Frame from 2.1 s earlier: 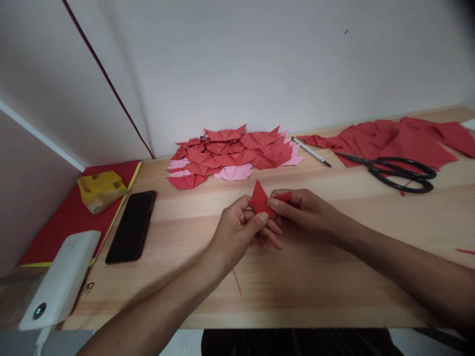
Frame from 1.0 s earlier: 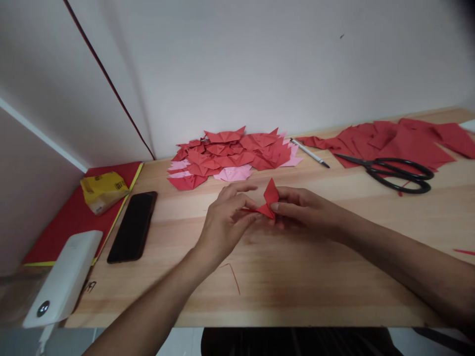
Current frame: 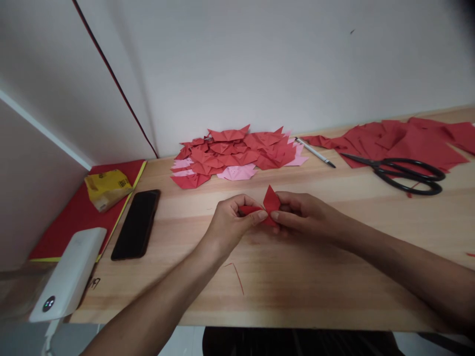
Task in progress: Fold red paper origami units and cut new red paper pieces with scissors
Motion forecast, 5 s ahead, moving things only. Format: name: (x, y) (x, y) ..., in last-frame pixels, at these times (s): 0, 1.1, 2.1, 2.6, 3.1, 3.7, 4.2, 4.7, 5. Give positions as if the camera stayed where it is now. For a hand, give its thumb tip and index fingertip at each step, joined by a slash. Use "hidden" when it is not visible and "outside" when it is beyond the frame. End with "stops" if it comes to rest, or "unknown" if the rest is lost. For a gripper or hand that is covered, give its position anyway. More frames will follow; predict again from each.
red folded origami paper: (269, 208) (270, 209) (273, 206) (282, 204) (287, 202) (287, 202) (284, 206) (275, 206) (270, 205)
left hand: (272, 213)/(262, 214) (269, 211)/(261, 211) (265, 211)/(261, 210) (268, 213)/(271, 216) (274, 218)/(272, 219) (273, 218)/(278, 220) (275, 223)/(276, 229) (263, 215)/(261, 217) (261, 210)/(256, 212)
right hand: (268, 218)/(269, 219) (270, 218)/(269, 218) (270, 216)/(272, 215) (275, 214)/(274, 215) (276, 213)/(291, 216) (275, 211)/(289, 216) (276, 218)/(284, 223) (270, 215)/(272, 220) (268, 216)/(269, 219)

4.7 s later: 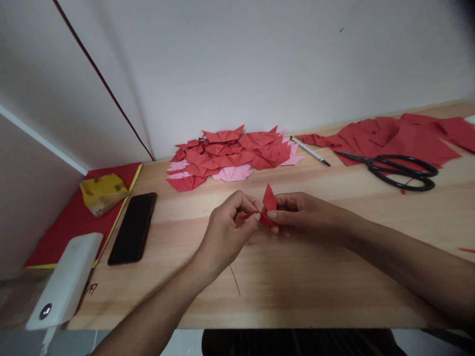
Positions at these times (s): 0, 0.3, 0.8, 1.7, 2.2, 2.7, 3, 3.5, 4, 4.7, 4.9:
red folded origami paper: (269, 207) (264, 206) (264, 209) (260, 206) (258, 207) (258, 207) (257, 207) (254, 205) (255, 204) (262, 210) (259, 207)
left hand: (257, 216)/(255, 218) (256, 211)/(250, 213) (256, 209)/(251, 206) (264, 211)/(254, 218) (269, 211)/(262, 225) (270, 212)/(260, 225) (256, 198)/(257, 222) (267, 211)/(262, 222) (265, 208)/(258, 224) (267, 216)/(251, 232) (265, 212)/(250, 230)
right hand: (264, 216)/(266, 221) (263, 217)/(264, 220) (262, 222)/(265, 228) (262, 223)/(267, 231) (266, 227)/(272, 231) (262, 230)/(267, 235) (263, 227)/(269, 235) (260, 228)/(275, 235) (263, 223)/(280, 229) (271, 226)/(277, 228) (266, 224)/(276, 231)

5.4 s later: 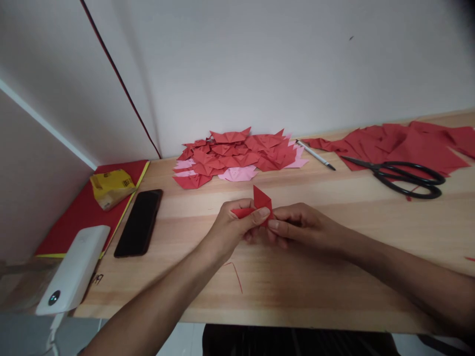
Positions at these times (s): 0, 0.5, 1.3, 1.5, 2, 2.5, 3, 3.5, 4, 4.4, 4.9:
red folded origami paper: (260, 205) (260, 205) (259, 207) (259, 211) (259, 208) (259, 208) (260, 210) (260, 208) (260, 210) (260, 208) (258, 224)
left hand: (272, 210)/(262, 223) (272, 213)/(265, 228) (277, 214)/(271, 228) (272, 214)/(269, 232) (272, 210)/(266, 227) (273, 213)/(265, 225) (271, 211)/(265, 225) (275, 218)/(270, 228) (271, 216)/(265, 229) (275, 220)/(268, 230) (276, 217)/(265, 229)
right hand: (268, 230)/(275, 245) (269, 224)/(278, 244) (268, 225)/(276, 243) (270, 227)/(279, 247) (269, 222)/(277, 243) (267, 225)/(278, 242) (271, 223)/(281, 243) (272, 222)/(283, 241) (271, 222)/(283, 244) (272, 223)/(283, 244) (273, 232)/(285, 249)

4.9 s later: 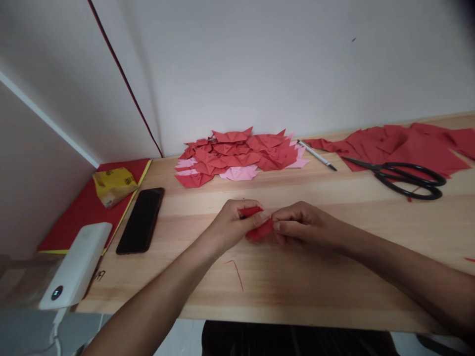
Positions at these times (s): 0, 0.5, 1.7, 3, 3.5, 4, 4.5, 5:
red folded origami paper: (259, 222) (259, 222) (259, 218) (259, 215) (259, 213) (262, 211) (267, 203) (281, 216)
left hand: (277, 215)/(266, 228) (276, 213)/(261, 228) (274, 222)/(266, 228) (272, 223)/(265, 236) (277, 221)/(267, 234) (275, 221)/(262, 235) (267, 208)/(260, 204) (260, 212)/(274, 213)
right hand: (274, 230)/(286, 247) (274, 229)/(287, 246) (279, 228)/(292, 239) (280, 226)/(290, 238) (277, 224)/(291, 240) (274, 219)/(291, 238) (277, 209)/(273, 218) (280, 210)/(262, 200)

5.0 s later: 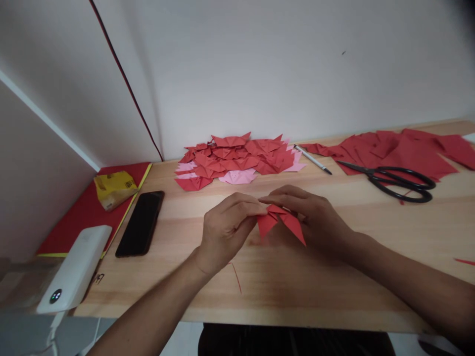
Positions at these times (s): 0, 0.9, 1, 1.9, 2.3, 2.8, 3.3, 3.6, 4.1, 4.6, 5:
red folded origami paper: (278, 219) (267, 208) (267, 208) (270, 213) (271, 218) (272, 219) (270, 214) (270, 215) (272, 215) (269, 216) (271, 219)
left hand: (257, 214)/(270, 215) (254, 211)/(261, 213) (254, 211)/(261, 212) (264, 213)/(266, 209) (263, 215)/(263, 211) (263, 216)/(265, 213) (263, 214)/(263, 212) (263, 212)/(261, 212) (268, 212)/(264, 210) (264, 214)/(264, 211) (265, 216)/(265, 212)
right hand: (277, 213)/(259, 203) (272, 221)/(271, 207) (272, 221)/(271, 209) (272, 211)/(273, 210) (271, 211)/(273, 213) (272, 210)/(273, 211) (273, 201)/(272, 210) (272, 206)/(272, 212) (268, 211)/(272, 213) stops

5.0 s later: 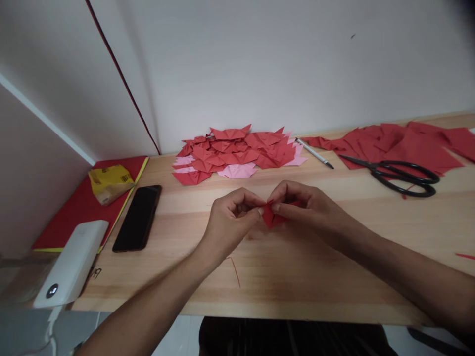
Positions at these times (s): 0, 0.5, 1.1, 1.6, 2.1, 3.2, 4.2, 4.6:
red folded origami paper: (271, 214) (276, 217) (272, 216) (268, 216) (267, 211) (266, 201) (269, 204) (269, 205)
left hand: (265, 210)/(265, 207) (268, 213)/(266, 209) (266, 210)/(263, 209) (263, 211)/(265, 210) (258, 208)/(263, 211) (259, 203)/(262, 206) (267, 221)/(279, 219) (271, 212)/(273, 210)
right hand: (271, 207)/(275, 208) (273, 206)/(278, 208) (273, 204)/(270, 205) (272, 209)/(274, 214) (277, 206)/(273, 211) (279, 204)/(276, 204) (275, 207)/(272, 217) (278, 206)/(273, 215)

